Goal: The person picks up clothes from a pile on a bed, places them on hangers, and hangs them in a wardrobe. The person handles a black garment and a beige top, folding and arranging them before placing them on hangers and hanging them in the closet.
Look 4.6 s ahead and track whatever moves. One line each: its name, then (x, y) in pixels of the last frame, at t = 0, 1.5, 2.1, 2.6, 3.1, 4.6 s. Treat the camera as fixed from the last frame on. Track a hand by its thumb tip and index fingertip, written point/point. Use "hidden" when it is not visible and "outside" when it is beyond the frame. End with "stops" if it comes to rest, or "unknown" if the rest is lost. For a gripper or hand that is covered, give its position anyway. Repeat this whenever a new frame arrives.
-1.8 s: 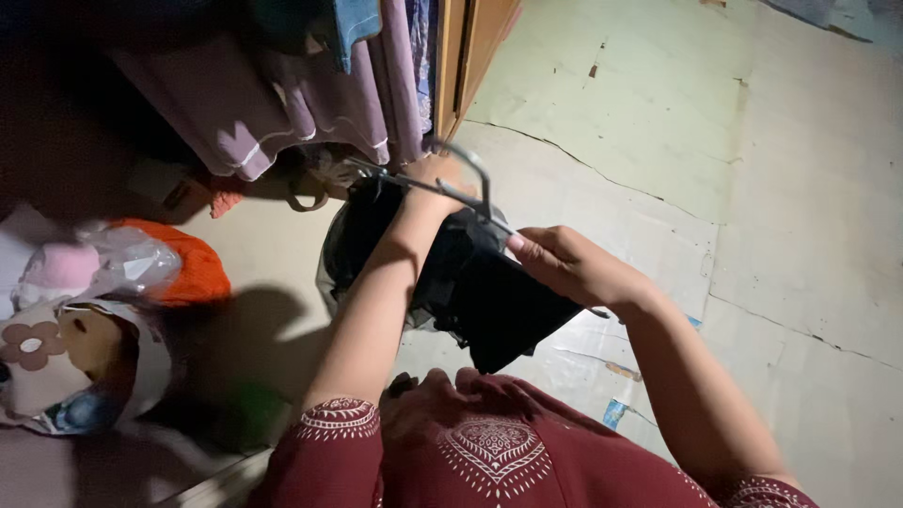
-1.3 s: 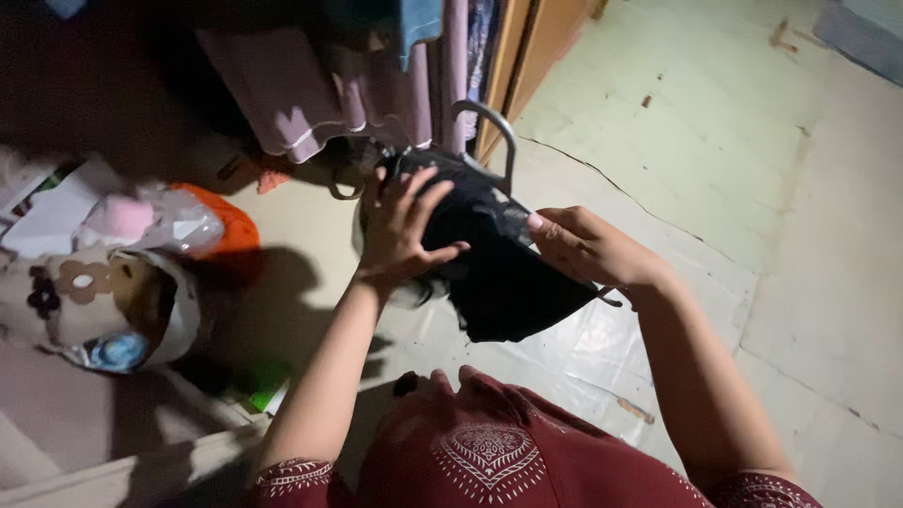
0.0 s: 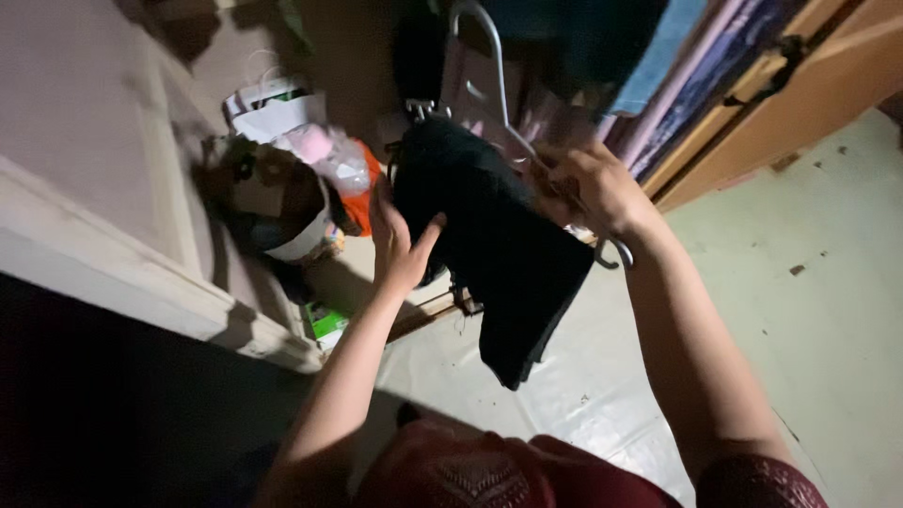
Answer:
black garment: (487, 240) outside outside outside outside outside
beige top with flowers: (254, 172) hidden hidden hidden hidden (214, 89)
left hand: (440, 217)/(381, 176) outside outside outside outside (222, 83)/(207, 75)

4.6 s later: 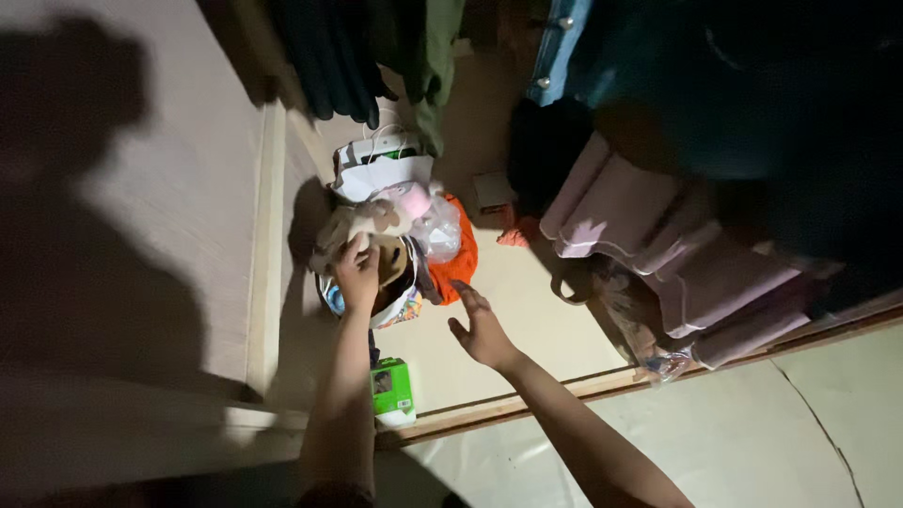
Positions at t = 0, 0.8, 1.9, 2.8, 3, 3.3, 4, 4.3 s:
beige top with flowers: (360, 229) (680, 441) outside hidden hidden hidden hidden hidden
left hand: (379, 248)/(364, 234) (631, 365)/(658, 370) outside unknown
right hand: (451, 321)/(454, 278) outside/(740, 457) outside unknown

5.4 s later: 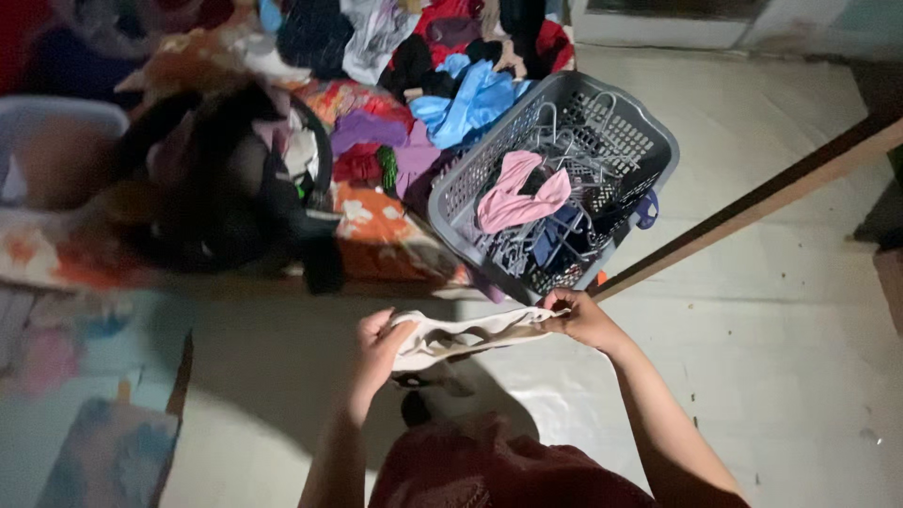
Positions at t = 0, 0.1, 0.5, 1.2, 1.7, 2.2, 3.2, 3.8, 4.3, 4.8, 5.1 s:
beige top with flowers: (473, 339) (457, 328) (428, 307) (454, 248) (455, 251) (447, 251) (461, 247) (460, 229) (447, 256) (425, 274) (419, 259)
gray plastic hanger: (593, 134) (593, 134) (593, 134) (593, 134) (593, 134) (593, 134) (593, 134) (591, 145) (576, 129) (528, 154) (445, 177)
pink garment: (522, 198) (522, 198) (522, 198) (532, 240) (521, 242) (506, 230) (436, 208) stops
left hand: (411, 321)/(415, 321) (410, 307)/(414, 310) (406, 272)/(412, 278) (448, 209)/(457, 220) (445, 208)/(452, 219) (445, 212)/(451, 221) (472, 190)/(472, 198) (475, 190)/(478, 188) (481, 208)/(474, 213) (494, 228)/(486, 232) (499, 238)/(500, 238)
right hand: (539, 325)/(544, 314) (528, 316)/(532, 303) (563, 263)/(567, 252) (566, 232)/(583, 218) (548, 252)/(562, 244) (520, 268)/(528, 260) (563, 219)/(580, 207) (564, 210)/(583, 206) (568, 235)/(568, 234) (582, 309)/(558, 319) (550, 334)/(524, 342)

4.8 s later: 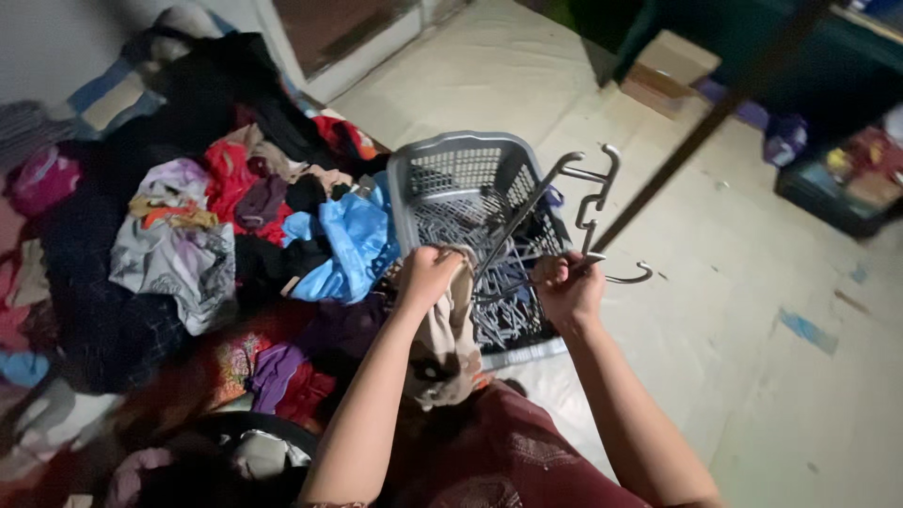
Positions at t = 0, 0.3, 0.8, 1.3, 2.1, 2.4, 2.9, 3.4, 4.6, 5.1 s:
beige top with flowers: (444, 339) (443, 339) (533, 394) (614, 453) outside outside outside outside outside outside
gray plastic hanger: (571, 226) (605, 321) (630, 471) outside outside outside outside outside outside outside
left hand: (460, 253)/(454, 260) (490, 264)/(486, 261) (568, 342)/(579, 343) (600, 361)/(618, 352) (704, 507)/(712, 501) outside outside outside outside outside
right hand: (577, 249)/(570, 272) (588, 293)/(577, 316) (654, 374)/(630, 394) outside outside outside outside outside outside outside

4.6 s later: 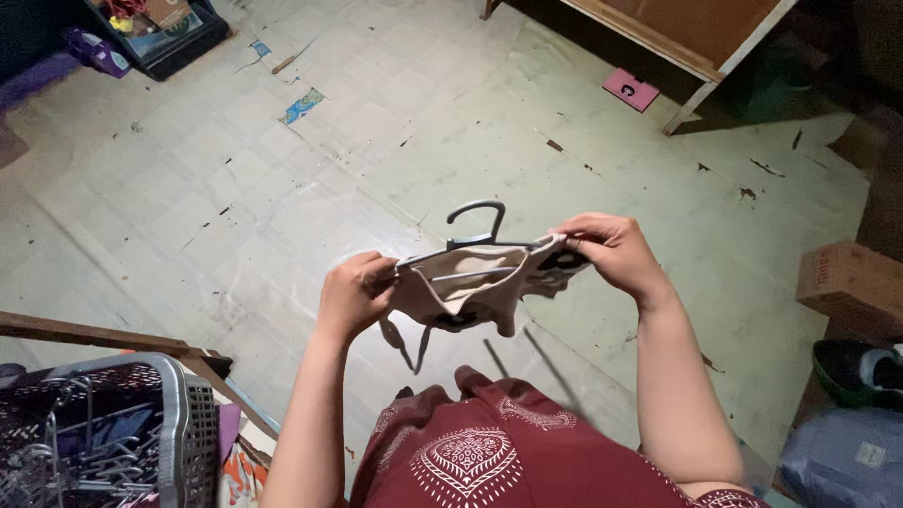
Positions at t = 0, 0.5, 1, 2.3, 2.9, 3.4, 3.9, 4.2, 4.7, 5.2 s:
beige top with flowers: (477, 292) (460, 294) (469, 294) (468, 286) (402, 251) (363, 168) (330, 50) outside outside outside
gray plastic hanger: (473, 246) (461, 250) (468, 245) (480, 224) (406, 175) (367, 93) outside outside outside outside
left hand: (394, 283)/(397, 266) (385, 285)/(383, 270) (398, 277)/(387, 262) (404, 259)/(393, 244) (332, 213)/(320, 213) (281, 130)/(273, 120) (246, 11)/(242, 6) outside outside outside
right hand: (566, 240)/(554, 233) (549, 252)/(543, 223) (546, 257)/(535, 244) (550, 241)/(543, 230) (488, 202)/(488, 187) (462, 118)/(464, 113) (412, 5)/(415, 2) outside outside outside

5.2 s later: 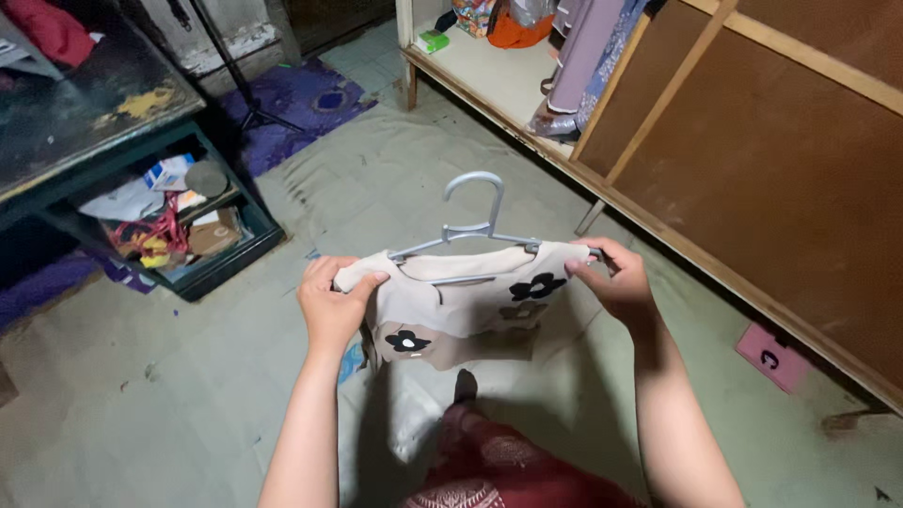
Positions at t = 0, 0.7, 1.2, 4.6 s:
beige top with flowers: (463, 313) (441, 82) outside outside
gray plastic hanger: (467, 233) (439, 24) outside hidden
left hand: (381, 274)/(356, 268) (378, 43)/(363, 35) outside outside
right hand: (568, 265)/(571, 247) (519, 56)/(525, 60) outside outside

